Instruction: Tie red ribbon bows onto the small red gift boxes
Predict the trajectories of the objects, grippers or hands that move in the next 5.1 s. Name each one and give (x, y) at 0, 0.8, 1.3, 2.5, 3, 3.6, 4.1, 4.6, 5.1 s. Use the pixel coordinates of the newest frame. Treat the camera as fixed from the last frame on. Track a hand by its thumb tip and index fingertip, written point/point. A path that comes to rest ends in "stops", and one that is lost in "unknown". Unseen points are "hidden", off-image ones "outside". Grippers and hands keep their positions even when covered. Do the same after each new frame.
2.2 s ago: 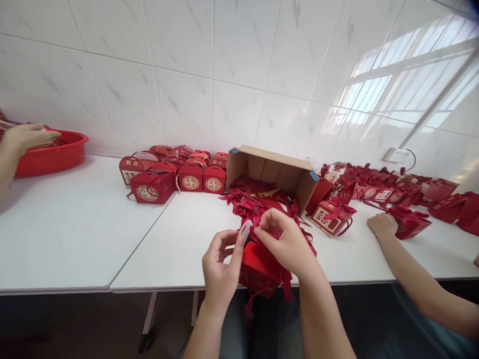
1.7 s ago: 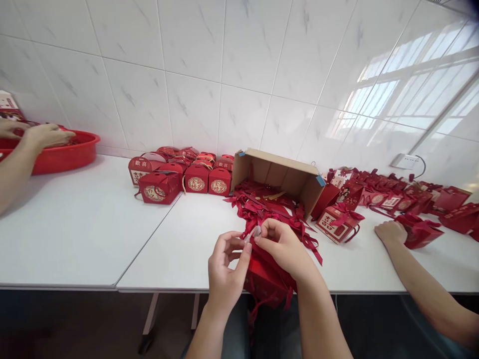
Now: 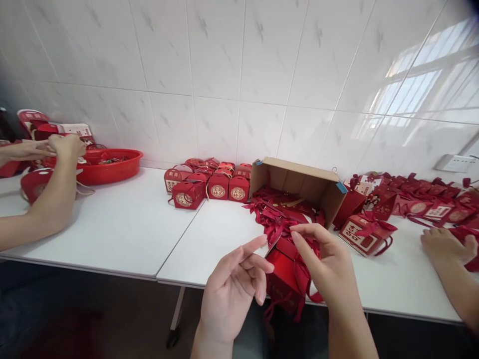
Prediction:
left hand: (244, 249)/(263, 240) (284, 275)/(301, 267) (292, 275)/(306, 269) (245, 267)/(269, 245) (252, 278)/(269, 242) (243, 284)/(257, 241) (285, 281)/(274, 250) (292, 287)/(284, 263) (294, 291)/(280, 265)
right hand: (295, 234)/(292, 233) (302, 268)/(291, 261) (307, 273)/(319, 291) (331, 268)/(327, 293) (305, 277)/(287, 266) (343, 294)/(321, 295) (296, 285)/(285, 273) (300, 293)/(289, 288) (304, 294)/(309, 309)

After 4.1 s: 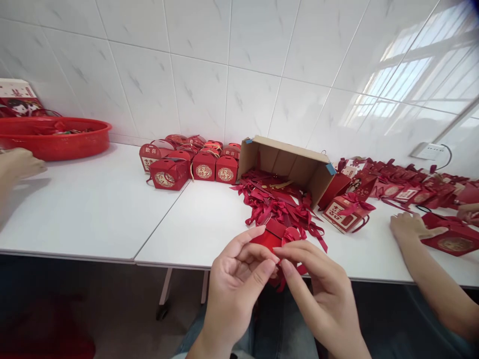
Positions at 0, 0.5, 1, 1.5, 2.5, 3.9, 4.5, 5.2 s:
left hand: (273, 261)/(263, 231) (279, 267)/(272, 244) (282, 271)/(267, 246) (271, 263)/(261, 244) (257, 256)/(232, 225) (274, 262)/(256, 234) (249, 250)/(232, 227) (264, 260)/(249, 229)
right hand: (284, 265)/(273, 253) (287, 272)/(277, 268) (291, 273)/(295, 287) (302, 262)/(307, 283) (289, 253)/(274, 250) (297, 266)/(306, 287) (310, 276)/(298, 304) (323, 266)/(314, 252)

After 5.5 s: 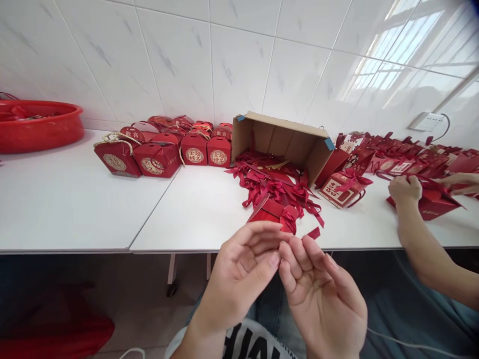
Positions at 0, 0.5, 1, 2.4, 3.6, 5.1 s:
small red gift box: (271, 216) (271, 216) (271, 216) (271, 216) (293, 226) (267, 229)
red satin ribbon: (289, 216) (289, 216) (289, 216) (289, 216) (290, 242) (276, 199)
left hand: (278, 253)/(283, 230) (284, 255)/(298, 239) (288, 261)/(304, 240) (295, 265)/(311, 248) (303, 220)/(309, 216) (268, 154)/(276, 159)
right hand: (328, 260)/(314, 241) (334, 258)/(336, 263) (362, 302)/(346, 291) (303, 295)/(316, 315) (285, 259)/(288, 274) (289, 245)/(285, 227)

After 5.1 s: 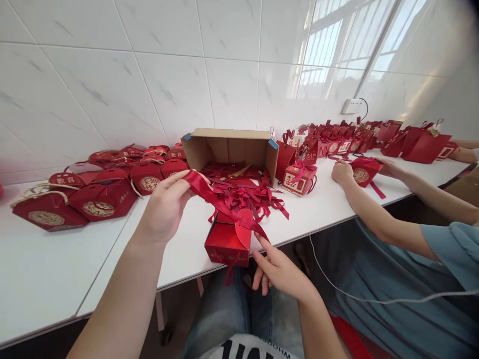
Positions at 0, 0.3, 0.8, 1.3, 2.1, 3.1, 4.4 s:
small red gift box: (229, 242) (229, 242) (229, 242) (229, 242) (229, 242) (224, 252) (223, 252)
red satin ribbon: (232, 211) (227, 217) (236, 216) (226, 204) (247, 224) (211, 214) (235, 214)
left hand: (196, 178)/(206, 181) (171, 182)/(186, 183) (149, 177)/(168, 184) (238, 205)/(242, 241) (209, 222)/(209, 219) (205, 213)/(201, 224) (158, 199)/(169, 193)
right hand: (252, 252)/(252, 233) (267, 230)/(264, 218) (304, 222)/(303, 226) (258, 202)/(247, 190) (243, 190)/(248, 208) (214, 210)/(215, 222) (288, 206)/(288, 211)

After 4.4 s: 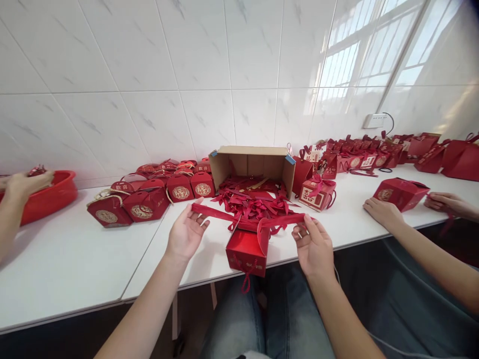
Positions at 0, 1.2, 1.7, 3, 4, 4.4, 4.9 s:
red satin ribbon: (254, 221) (248, 219) (250, 220) (252, 186) (252, 208) (254, 226) (253, 223)
left hand: (192, 203)/(201, 199) (216, 152)/(222, 156) (236, 150)/(242, 163) (255, 175)/(252, 185) (199, 210)/(200, 208) (216, 226)/(212, 227) (243, 223)/(237, 228)
right hand: (305, 216)/(306, 222) (288, 152)/(287, 153) (284, 143)/(283, 150) (255, 165)/(248, 173) (318, 201)/(317, 211) (304, 211)/(303, 208) (262, 223)/(274, 225)

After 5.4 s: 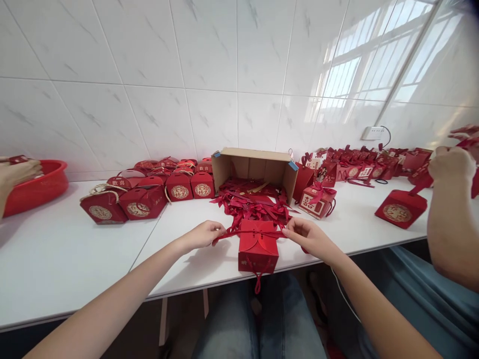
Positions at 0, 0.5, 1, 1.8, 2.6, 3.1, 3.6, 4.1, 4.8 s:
red satin ribbon: (256, 233) (257, 226) (258, 230) (257, 232) (259, 232) (257, 232) (251, 231) (246, 233) (257, 233)
left hand: (232, 232)/(227, 243) (255, 228)/(263, 218) (246, 234)/(258, 222) (252, 232)/(256, 234) (239, 224)/(237, 235) (234, 227)/(233, 229) (241, 233)/(240, 232) (238, 237)/(235, 241) (225, 249)/(223, 237)
right hand: (284, 233)/(292, 239) (264, 222)/(263, 228) (258, 232)/(260, 235) (262, 236)/(263, 239) (282, 240)/(285, 243) (283, 250)/(285, 253) (258, 232)/(256, 230) (253, 235)/(254, 239) (264, 277)/(283, 223)

